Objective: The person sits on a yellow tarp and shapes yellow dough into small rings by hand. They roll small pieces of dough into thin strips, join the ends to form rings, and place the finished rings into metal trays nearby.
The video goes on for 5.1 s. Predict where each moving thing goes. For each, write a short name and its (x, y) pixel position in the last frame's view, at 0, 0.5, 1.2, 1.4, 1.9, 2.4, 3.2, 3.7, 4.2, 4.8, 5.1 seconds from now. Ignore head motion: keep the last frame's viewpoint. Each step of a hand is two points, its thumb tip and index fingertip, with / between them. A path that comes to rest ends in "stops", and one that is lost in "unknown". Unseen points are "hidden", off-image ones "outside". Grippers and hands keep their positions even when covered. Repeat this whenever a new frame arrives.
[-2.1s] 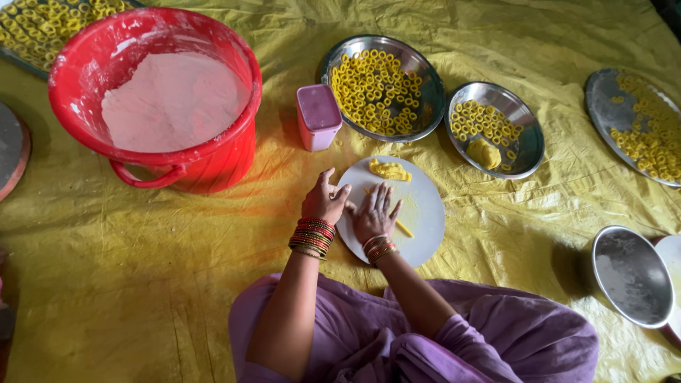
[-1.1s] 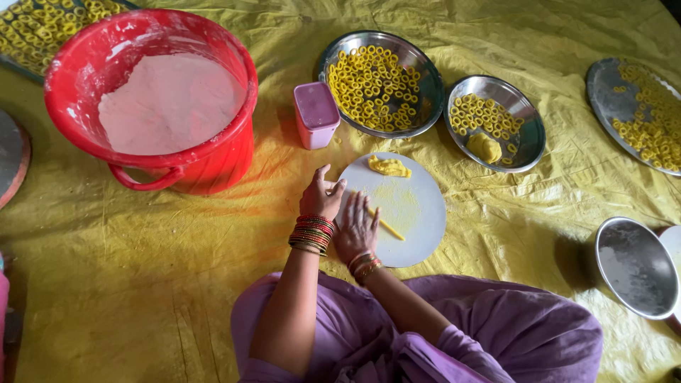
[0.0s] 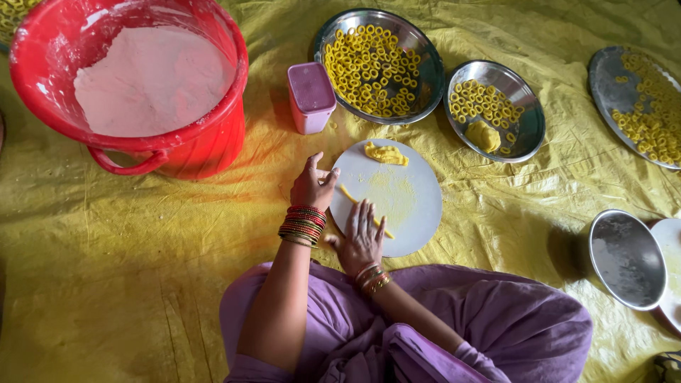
yellow dough strip: (366, 212) (365, 209) (367, 205) (375, 185) (380, 189) (385, 190) (393, 212) (408, 221) (409, 226) (390, 233) (358, 226)
right hand: (328, 232)/(362, 200) (327, 233)/(359, 200) (333, 217)/(365, 187) (364, 184)/(391, 162) (402, 216)/(406, 211) (408, 215)/(408, 214) (362, 200)/(387, 177) (363, 188)/(401, 170) (364, 190)/(400, 173) (334, 223)/(361, 192) (362, 239)/(389, 207)

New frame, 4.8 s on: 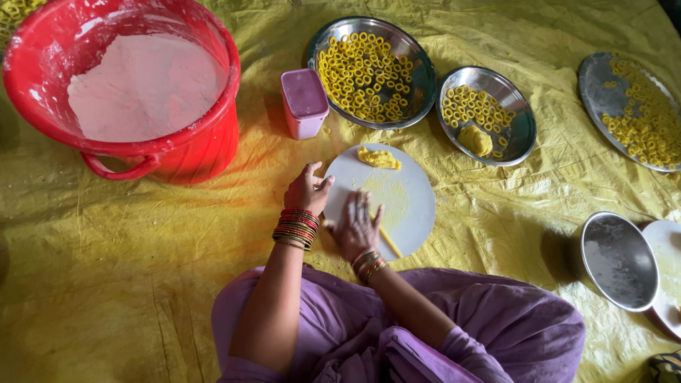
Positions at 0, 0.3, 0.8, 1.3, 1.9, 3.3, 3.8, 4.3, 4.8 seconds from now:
yellow dough strip: (383, 234) (351, 227) (356, 227) (356, 228) (382, 216) (382, 212) (379, 203) (378, 208) (377, 214)
left hand: (331, 177)/(316, 163) (330, 178)/(316, 164) (329, 179)/(319, 168) (330, 179)/(319, 169) (330, 179)/(320, 170) (334, 180)/(325, 171) stops
right hand: (326, 224)/(354, 193) (354, 241)/(381, 208) (373, 266)/(384, 253) (371, 268)/(388, 245) (414, 225)/(432, 197) (325, 247)/(345, 209) (342, 213)/(369, 180) (342, 220)/(368, 186) (349, 240)/(378, 208)

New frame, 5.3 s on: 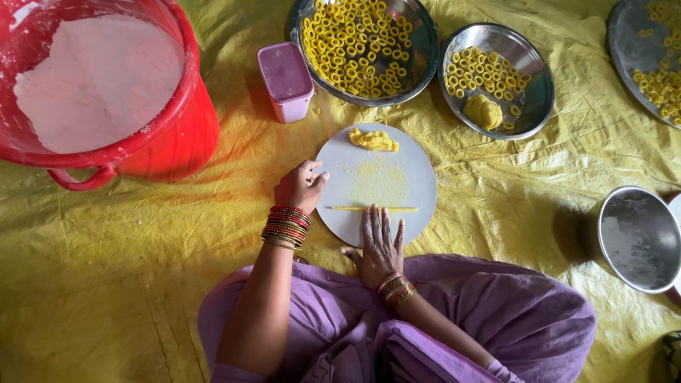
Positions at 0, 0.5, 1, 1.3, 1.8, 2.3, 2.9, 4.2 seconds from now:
yellow dough strip: (372, 209) (372, 205) (374, 181) (379, 205) (382, 191) (372, 181) (378, 201) (373, 199)
left hand: (327, 175)/(317, 164) (327, 174)/(318, 164) (325, 175)/(316, 166) (327, 176)/(318, 165) (326, 175)/(317, 166) (335, 194)/(332, 178) (344, 199)/(345, 202) (373, 196)/(369, 182)
right hand: (340, 246)/(368, 207) (345, 243)/(368, 204) (367, 186)/(397, 154) (376, 241)/(403, 206) (380, 208)/(412, 179) (386, 180)/(415, 156) (412, 208)/(412, 199) (378, 206)/(377, 199)

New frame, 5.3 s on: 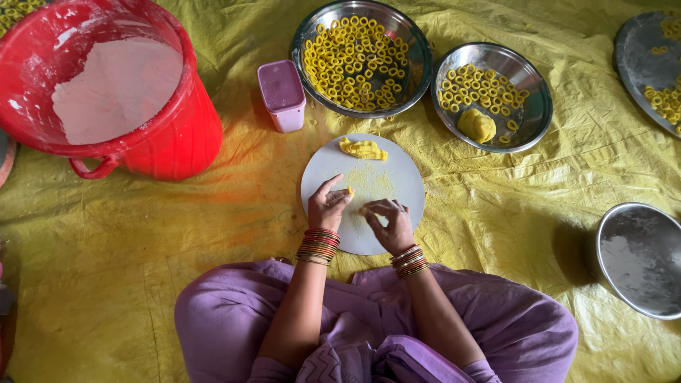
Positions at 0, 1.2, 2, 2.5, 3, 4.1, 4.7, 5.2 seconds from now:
yellow dough strip: (360, 209) (364, 222) (364, 222) (364, 222) (380, 217) (377, 202) (375, 200) (376, 206)
small yellow dough ring: (350, 191) (363, 194) (366, 202) (369, 206) (501, 134) hidden hidden hidden
left hand: (350, 196)/(342, 173) (355, 193)/(352, 177) (359, 198)/(360, 185) (362, 202)/(359, 191) (352, 218)/(354, 215) (373, 205)/(376, 200) (368, 194)/(368, 180) (368, 201)/(382, 184)
right hand: (365, 213)/(363, 211) (377, 200)/(373, 194) (378, 203)/(375, 198) (376, 206)/(375, 201) (502, 131)/(502, 127) (377, 221)/(378, 204) (379, 206)/(374, 197) (380, 207)/(374, 202)

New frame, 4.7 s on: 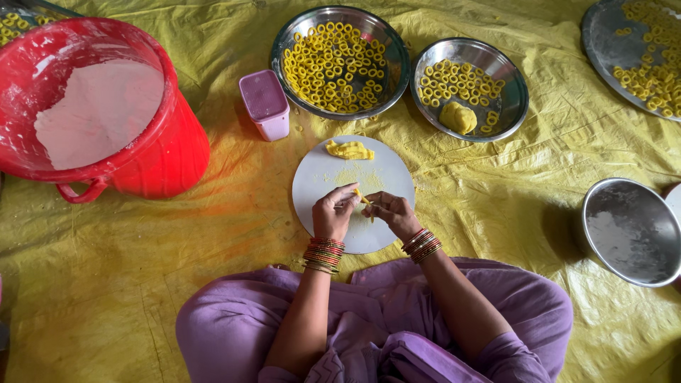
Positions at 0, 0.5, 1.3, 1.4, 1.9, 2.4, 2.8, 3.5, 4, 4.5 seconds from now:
small yellow dough ring: hidden hidden (341, 193) (345, 192) (351, 195) (357, 198) (361, 198) (360, 195) (364, 197) (366, 201)
left hand: (358, 196)/(356, 183) (358, 203)/(370, 185) (343, 196)/(338, 182) (344, 196)/(339, 182) (347, 195)/(349, 187) (350, 195)/(350, 187) (354, 198)/(354, 188) (357, 199)/(355, 186) stops
right hand: (370, 208)/(364, 199) (371, 209)/(365, 204) (380, 199)/(376, 195) (377, 205)/(376, 202) (374, 206)/(378, 197) (366, 207)/(370, 201) (364, 207)/(369, 198) (367, 202)/(369, 197) (366, 207)/(368, 203) (376, 195)/(373, 192)

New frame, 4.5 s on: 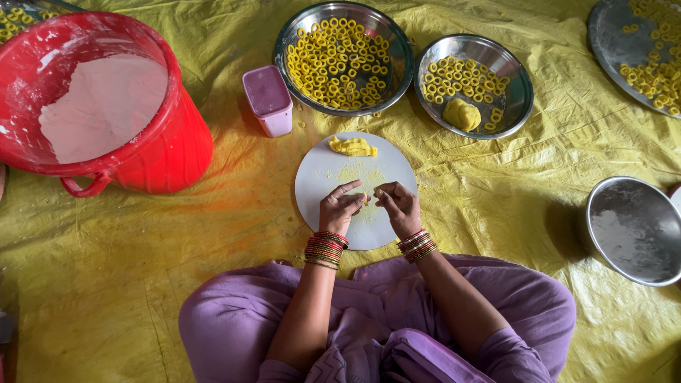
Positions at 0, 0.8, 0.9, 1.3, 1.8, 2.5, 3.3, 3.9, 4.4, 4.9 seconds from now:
yellow dough strip: hidden hidden hidden (353, 201) (357, 203) (375, 206) (372, 198) (374, 195) (374, 201) (369, 195)
left hand: (363, 197)/(360, 182) (357, 190)/(357, 178) (357, 190)/(356, 178) (340, 198)/(336, 187) (347, 212)/(346, 206) (370, 208)/(370, 202) (366, 196)/(366, 188) (375, 199)/(374, 177) (370, 204)/(384, 184) (367, 200)/(363, 171)
right hand: (380, 192)/(376, 189) (373, 203)/(369, 195) (372, 204)/(369, 196) (380, 196)/(379, 191) (490, 109)/(485, 107) (391, 217)/(391, 192) (381, 203)/(376, 204) (388, 201)/(380, 204) (387, 212)/(377, 203) (387, 201)/(378, 195)

